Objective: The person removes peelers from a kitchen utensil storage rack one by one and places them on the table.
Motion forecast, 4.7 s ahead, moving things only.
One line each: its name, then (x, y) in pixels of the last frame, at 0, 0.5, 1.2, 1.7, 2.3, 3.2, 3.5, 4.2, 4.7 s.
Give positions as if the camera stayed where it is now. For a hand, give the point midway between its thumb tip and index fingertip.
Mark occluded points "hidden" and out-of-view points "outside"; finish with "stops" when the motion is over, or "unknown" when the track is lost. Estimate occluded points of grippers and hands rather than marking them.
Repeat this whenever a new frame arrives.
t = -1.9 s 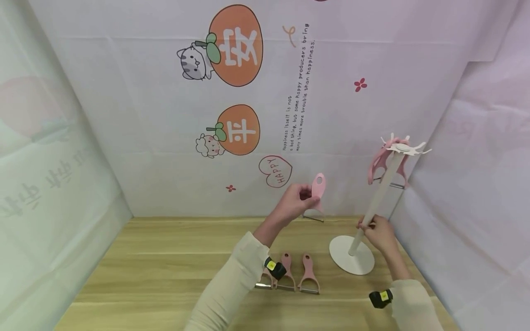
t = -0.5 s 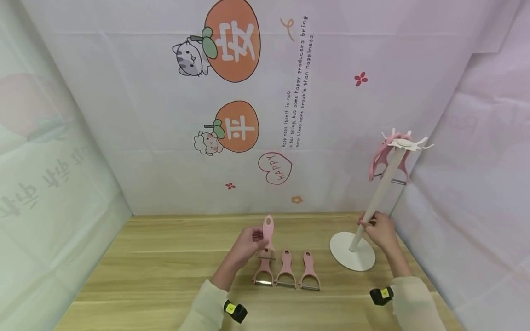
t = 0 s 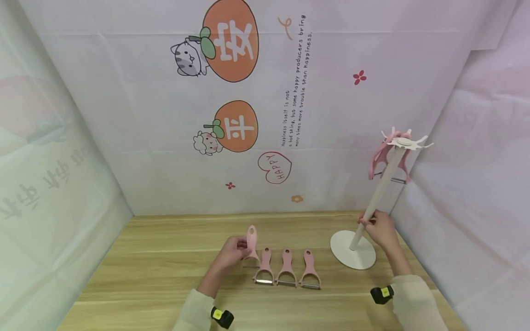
pink peeler: (252, 246) (240, 259) (242, 263) (241, 264) (246, 260) stops
pink peeler: (376, 158) (376, 158) (376, 158) (376, 158) (376, 158) (376, 158) (376, 158) (376, 158) (394, 163)
left hand: (257, 248) (245, 258) (245, 266) (245, 265) (238, 254) (283, 225) (314, 214) (375, 179) (394, 167)

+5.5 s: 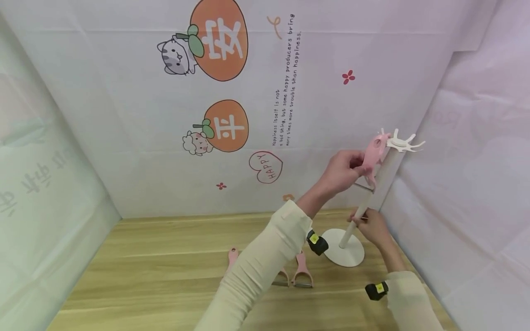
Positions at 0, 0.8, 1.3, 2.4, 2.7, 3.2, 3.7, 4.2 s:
pink peeler: (371, 161) (319, 194) (286, 215) (242, 249) (230, 254) (209, 263) (207, 265) (208, 267)
left hand: (376, 167) (325, 200) (294, 220) (248, 255) (236, 260) (214, 266) (211, 268) (211, 270)

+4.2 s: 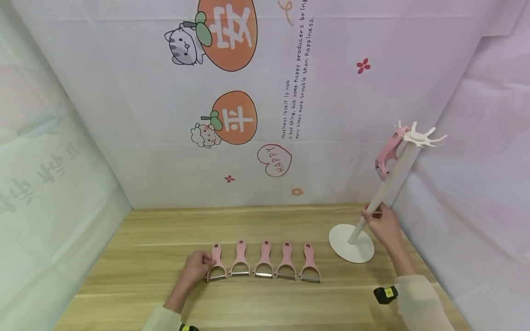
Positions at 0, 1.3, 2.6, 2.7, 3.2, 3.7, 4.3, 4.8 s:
left hand: (219, 263) (213, 254) (292, 217) (303, 215) (353, 184) (392, 151) stops

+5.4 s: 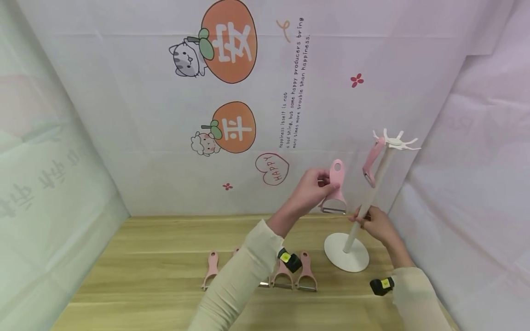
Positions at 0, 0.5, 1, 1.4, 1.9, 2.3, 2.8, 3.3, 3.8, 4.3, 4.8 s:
pink peeler: (335, 187) (310, 202) (288, 216) (269, 228) (241, 241) (217, 246) (198, 254) (189, 263) (192, 265) stops
left hand: (344, 184) (318, 202) (295, 217) (276, 227) (247, 239) (223, 245) (203, 253) (194, 259) (195, 268) (197, 267) (191, 256)

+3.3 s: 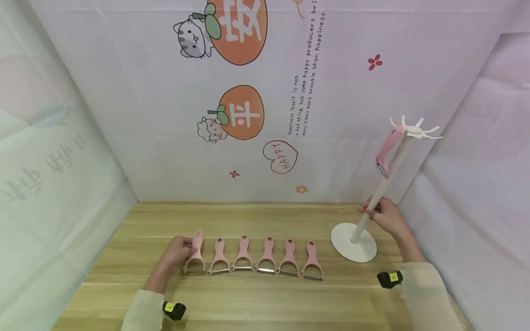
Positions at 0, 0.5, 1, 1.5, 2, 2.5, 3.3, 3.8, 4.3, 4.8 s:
left hand: (201, 248) (202, 256) (203, 255) (197, 244) (223, 225) (281, 209) (373, 161) (399, 150) (399, 155) (398, 149)

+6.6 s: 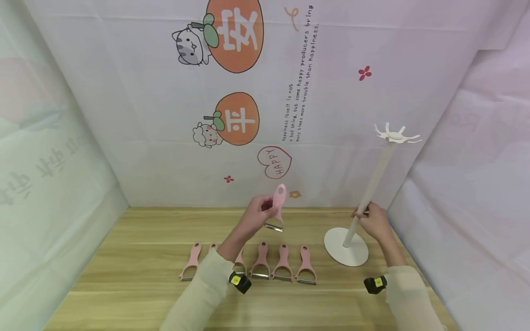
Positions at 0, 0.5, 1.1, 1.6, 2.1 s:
pink peeler: (277, 207) (257, 218) (228, 229) (202, 241) (177, 252)
left hand: (285, 206) (264, 216) (234, 228) (207, 238) (182, 249)

